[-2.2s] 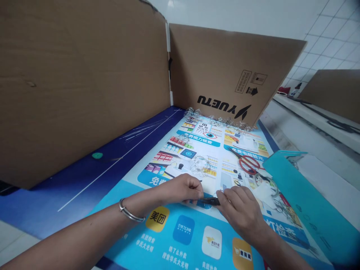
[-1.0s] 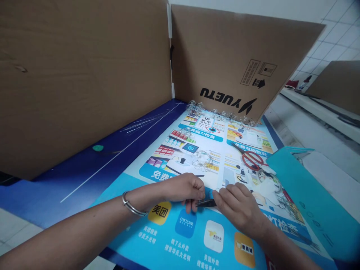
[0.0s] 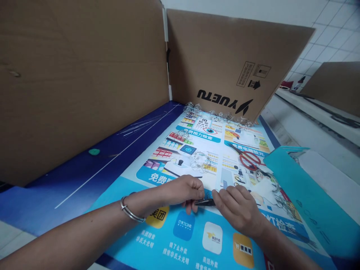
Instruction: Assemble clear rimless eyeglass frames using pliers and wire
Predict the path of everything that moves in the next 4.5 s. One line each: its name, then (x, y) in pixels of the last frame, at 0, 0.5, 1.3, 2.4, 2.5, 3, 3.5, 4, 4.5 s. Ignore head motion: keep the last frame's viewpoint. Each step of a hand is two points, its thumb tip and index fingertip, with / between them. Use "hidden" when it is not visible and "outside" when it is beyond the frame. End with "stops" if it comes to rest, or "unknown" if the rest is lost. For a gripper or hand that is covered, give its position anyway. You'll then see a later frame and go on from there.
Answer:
needle-nose pliers with yellow-black handles: (209, 202) (209, 202) (212, 197) (214, 197) stops
thin wire eyeglass frame piece: (196, 202) (196, 203) (201, 196) (203, 193) stops
left hand: (208, 194)/(202, 201) (209, 195)/(201, 201) (206, 188)/(202, 194) (206, 185)/(204, 192) stops
right hand: (219, 201)/(212, 194) (219, 201)/(212, 195) (218, 199)/(216, 195) (224, 200)/(220, 192) (225, 199)/(221, 192) (226, 198)/(222, 191) (223, 199)/(222, 194) stops

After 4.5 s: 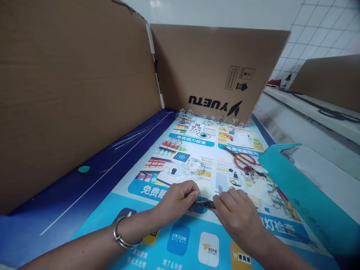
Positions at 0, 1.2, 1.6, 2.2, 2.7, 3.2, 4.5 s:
needle-nose pliers with yellow-black handles: (209, 204) (209, 208) (210, 210) (215, 199) (218, 195) (212, 198) (214, 197)
thin wire eyeglass frame piece: (197, 200) (200, 202) (202, 203) (198, 193) (200, 194) (205, 205) (205, 209)
left hand: (198, 192)/(197, 199) (198, 198)/(198, 203) (199, 201)/(201, 204) (195, 189)/(196, 196) (196, 192)/(199, 196) (204, 199)/(202, 205) (207, 202)/(202, 208)
right hand: (217, 206)/(214, 201) (213, 216)/(217, 214) (213, 218)/(218, 216) (214, 204)/(218, 206) (214, 199)/(219, 209) (207, 209)/(210, 212) (208, 204)/(211, 211)

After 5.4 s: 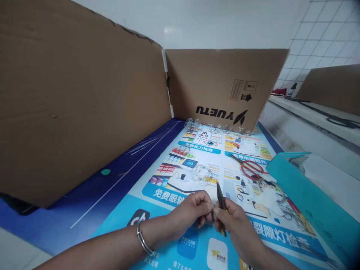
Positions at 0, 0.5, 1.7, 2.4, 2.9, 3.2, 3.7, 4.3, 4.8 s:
needle-nose pliers with yellow-black handles: (221, 200) (233, 195) (232, 195) (225, 203) (225, 206) (222, 209) (224, 201) (220, 204) (218, 205)
thin wire eyeglass frame piece: (214, 210) (217, 209) (217, 209) (216, 209) (220, 216) (216, 213) (208, 196) (203, 201) (202, 202)
left hand: (215, 205)/(211, 211) (172, 172)/(172, 171) (200, 201)/(199, 196) (218, 209)/(209, 208) (219, 218)/(214, 213) (216, 211)/(213, 214) (207, 193)/(204, 197) (203, 191)/(201, 195) (203, 195)/(201, 199)
right hand: (215, 207)/(216, 215) (227, 199)/(225, 201) (227, 199)/(226, 203) (220, 207)/(220, 207) (220, 209)/(224, 216) (216, 211)/(222, 218) (225, 205)/(224, 202) (227, 205)/(223, 198) (227, 206)/(222, 200)

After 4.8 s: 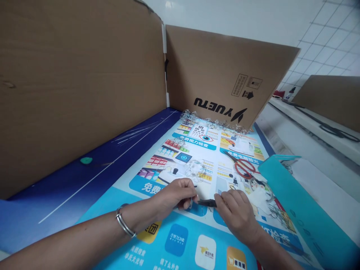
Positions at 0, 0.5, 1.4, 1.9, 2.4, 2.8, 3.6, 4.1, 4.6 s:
right hand: (219, 204)/(215, 198) (219, 203)/(214, 199) (211, 210)/(213, 209) (210, 214)/(213, 215) (214, 207)/(215, 203) (217, 207)/(211, 199) (215, 206)/(210, 199) (215, 207)/(209, 200) (212, 210)/(209, 203)

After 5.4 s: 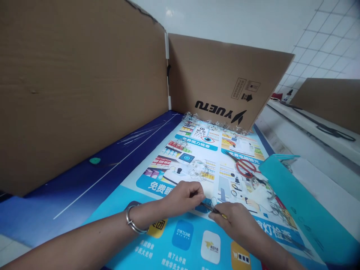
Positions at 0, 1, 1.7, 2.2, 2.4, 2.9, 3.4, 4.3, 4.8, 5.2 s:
needle-nose pliers with yellow-black handles: (214, 210) (216, 201) (225, 190) (222, 190) (222, 191) (221, 195) (218, 197) (215, 199) stops
thin wire eyeglass frame piece: (205, 202) (209, 205) (209, 205) (207, 205) (208, 204) (204, 191) (203, 194) (200, 198) stops
left hand: (203, 196)/(200, 203) (162, 163)/(162, 162) (208, 206)/(206, 199) (207, 204)/(207, 203) (209, 203)/(207, 204) (206, 194)/(207, 193) (208, 188)/(205, 194) stops
right hand: (214, 212)/(219, 221) (218, 205)/(217, 197) (223, 194)/(222, 195) (221, 195)/(221, 196) (220, 195)/(221, 197) (222, 198)/(221, 194) (223, 199)/(220, 192) (221, 202)/(217, 195) stops

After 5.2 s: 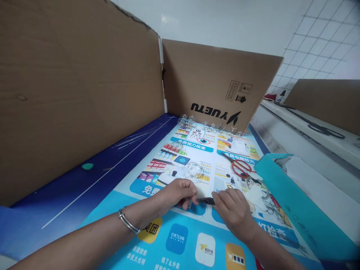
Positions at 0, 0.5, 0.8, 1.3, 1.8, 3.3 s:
right hand: (216, 203)/(212, 195) (217, 202)/(212, 195) (217, 202)/(213, 196) (217, 202)/(212, 196) (215, 203)/(212, 198) (210, 208)/(212, 205)

